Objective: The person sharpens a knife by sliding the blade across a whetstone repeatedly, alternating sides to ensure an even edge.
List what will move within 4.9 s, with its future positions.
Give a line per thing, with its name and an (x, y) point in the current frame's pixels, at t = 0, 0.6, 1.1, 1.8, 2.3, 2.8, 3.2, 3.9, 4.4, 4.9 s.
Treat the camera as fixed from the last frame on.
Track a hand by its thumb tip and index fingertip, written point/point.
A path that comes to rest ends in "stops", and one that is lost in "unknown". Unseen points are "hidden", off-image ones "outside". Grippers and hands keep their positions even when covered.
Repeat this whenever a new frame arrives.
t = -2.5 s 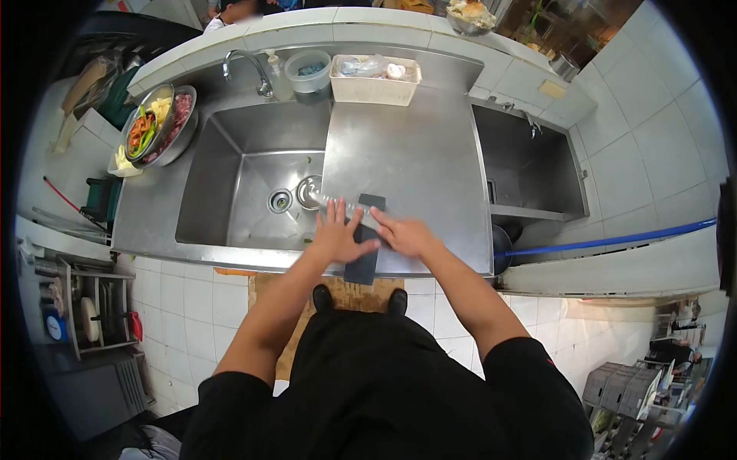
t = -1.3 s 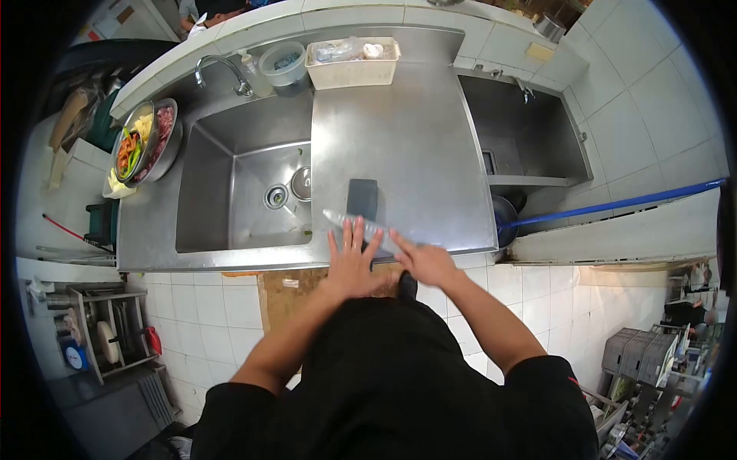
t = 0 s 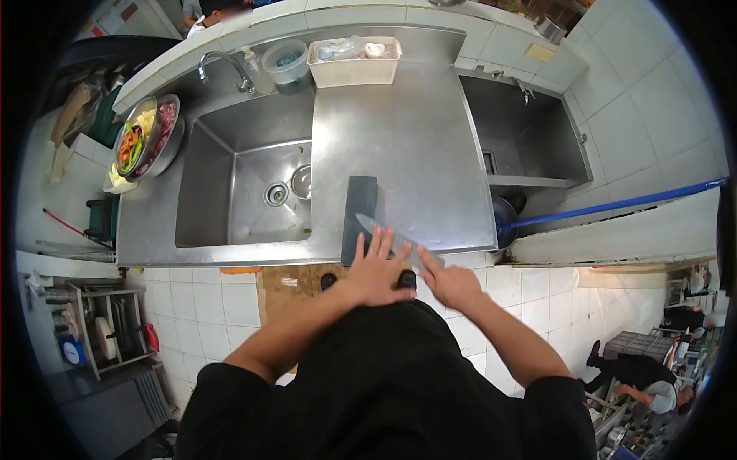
chef's knife with red handle: (403, 246) (398, 231) (390, 222) (379, 215) (365, 207) (357, 200) (354, 188) (359, 232) (377, 237) (391, 250)
right hand: (422, 275)/(421, 248) (418, 259)/(419, 232) (410, 249)/(411, 221) (394, 239)/(394, 211) (384, 230)/(380, 204) (374, 217)/(367, 194) (368, 204)/(362, 182) (381, 245)/(372, 222) (398, 260)/(393, 235) (410, 268)/(406, 242)

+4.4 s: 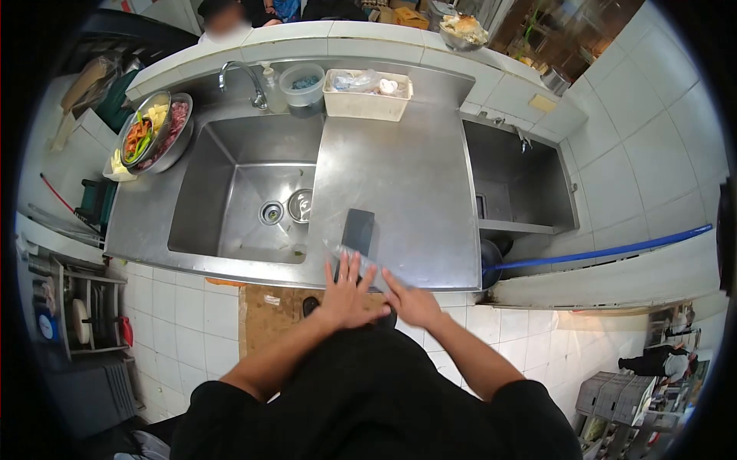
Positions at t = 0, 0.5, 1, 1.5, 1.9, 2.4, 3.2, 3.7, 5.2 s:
chef's knife with red handle: (370, 270) (381, 284) (391, 286) (375, 278) (359, 256) (366, 242) (386, 299) (385, 301) (394, 243)
left hand: (386, 308)/(371, 264) (394, 323)/(382, 278) (401, 317)/(392, 275) (386, 307)/(376, 269) (371, 277)/(356, 241) (379, 265)/(363, 228) (394, 314)/(385, 276) (384, 318)/(376, 277) (404, 256)/(378, 221)
right hand: (387, 294)/(385, 270) (398, 303)/(396, 278) (404, 312)/(406, 285) (390, 304)/(390, 277) (373, 273)/(371, 247) (379, 260)/(377, 235) (401, 318)/(398, 308) (402, 325)/(395, 302) (406, 273)/(400, 253)

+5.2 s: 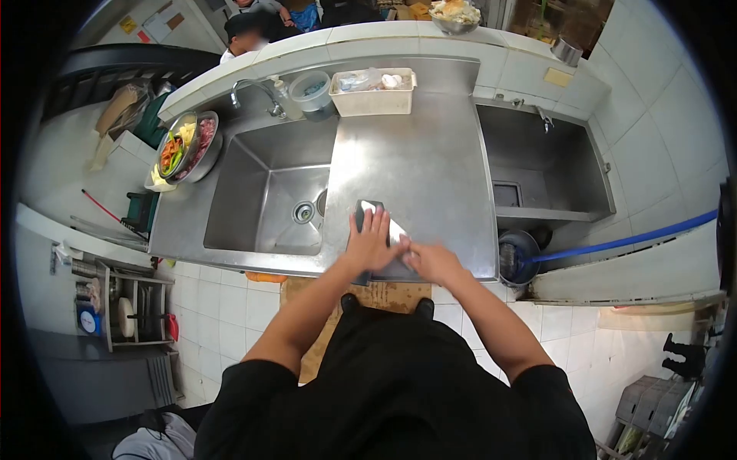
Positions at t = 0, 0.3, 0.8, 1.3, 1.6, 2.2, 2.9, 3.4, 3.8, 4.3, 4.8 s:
chef's knife with red handle: (396, 231) (394, 242) (385, 236) (372, 230) (366, 228) (365, 253) (371, 212) (381, 228) (387, 267) (396, 275) (399, 282)
left hand: (407, 244)/(383, 211) (407, 256)/(382, 223) (397, 248)/(374, 216) (382, 246)/(361, 210) (376, 239)/(355, 206) (376, 271)/(352, 232) (382, 226)/(359, 193) (390, 246)/(369, 210) (394, 294)/(376, 250) (402, 299)/(382, 253) (406, 301)/(388, 255)
right hand: (406, 261)/(403, 241) (410, 264)/(407, 245) (401, 259)/(397, 237) (384, 250)/(382, 230) (374, 252)/(374, 234) (377, 268)/(373, 249) (381, 231)/(379, 212) (392, 248)/(390, 227) (400, 293)/(395, 267) (407, 298)/(402, 273) (413, 302)/(407, 278)

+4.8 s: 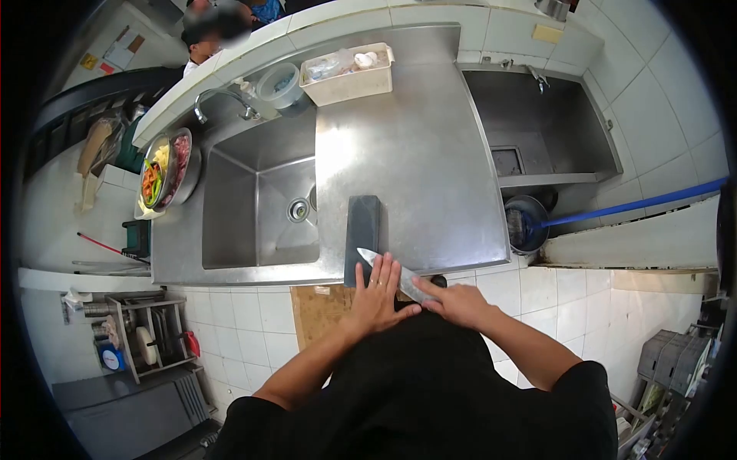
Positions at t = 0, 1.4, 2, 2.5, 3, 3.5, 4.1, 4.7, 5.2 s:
chef's knife with red handle: (407, 282) (410, 276) (406, 276) (396, 266) (390, 269) (374, 260) (360, 226) (355, 194) (369, 213)
right hand: (425, 301)/(414, 276) (430, 299)/(420, 274) (424, 293)/(414, 267) (417, 291)/(407, 265) (413, 293)/(400, 267) (394, 283)/(383, 256) (378, 248)/(368, 224) (367, 215)/(363, 193) (382, 235)/(375, 208)

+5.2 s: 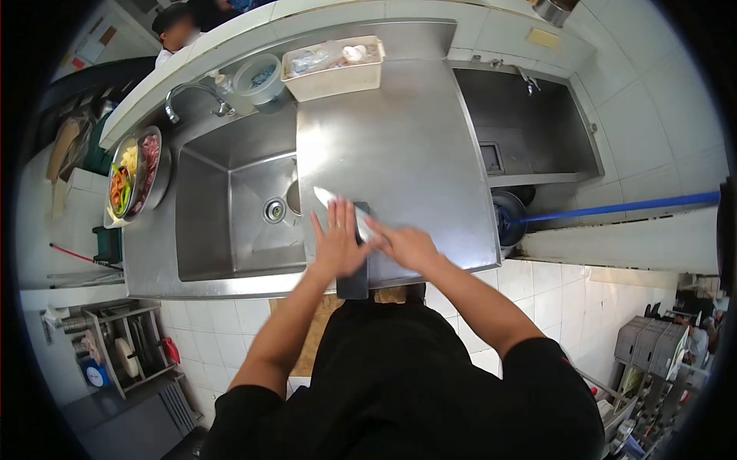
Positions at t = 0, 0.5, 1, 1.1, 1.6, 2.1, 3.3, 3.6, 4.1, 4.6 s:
chef's knife with red handle: (362, 222) (377, 245) (390, 262) (379, 229) (388, 236) (397, 247) (396, 261) (391, 242) (390, 242) (385, 245)
left hand: (380, 239)/(345, 203) (390, 269)/(359, 225) (403, 289)/(373, 244) (392, 243)/(360, 206) (404, 252)/(371, 215) (414, 262)/(381, 223) (414, 280)/(381, 240) (411, 256)/(376, 218) (409, 257)/(375, 219) (404, 260)/(370, 223)
right hand: (376, 244)/(368, 217) (392, 266)/(384, 240) (409, 286)/(398, 260) (392, 252)/(383, 227) (403, 259)/(395, 234) (414, 266)/(404, 239) (414, 285)/(403, 256) (408, 262)/(400, 235) (408, 263)/(398, 236) (403, 266)/(393, 239)

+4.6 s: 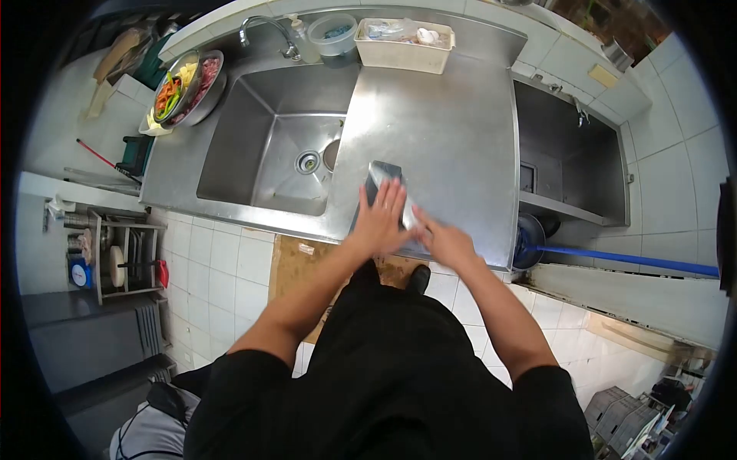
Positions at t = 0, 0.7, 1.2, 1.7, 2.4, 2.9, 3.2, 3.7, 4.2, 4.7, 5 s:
chef's knife with red handle: (407, 210) (403, 188) (400, 177) (391, 165) (389, 133) (395, 197) (401, 232) (393, 210) (400, 217) stops
left hand: (421, 229)/(399, 187) (418, 204)/(395, 166) unknown
right hand: (418, 235)/(417, 207) (410, 215)/(408, 188) (404, 204)/(405, 177) (396, 189)/(397, 163) (403, 156)/(407, 128) (418, 224)/(405, 196) (428, 283)/(423, 243) (412, 260)/(410, 218) (424, 269)/(419, 227) (433, 270)/(424, 228) (434, 265)/(425, 225)

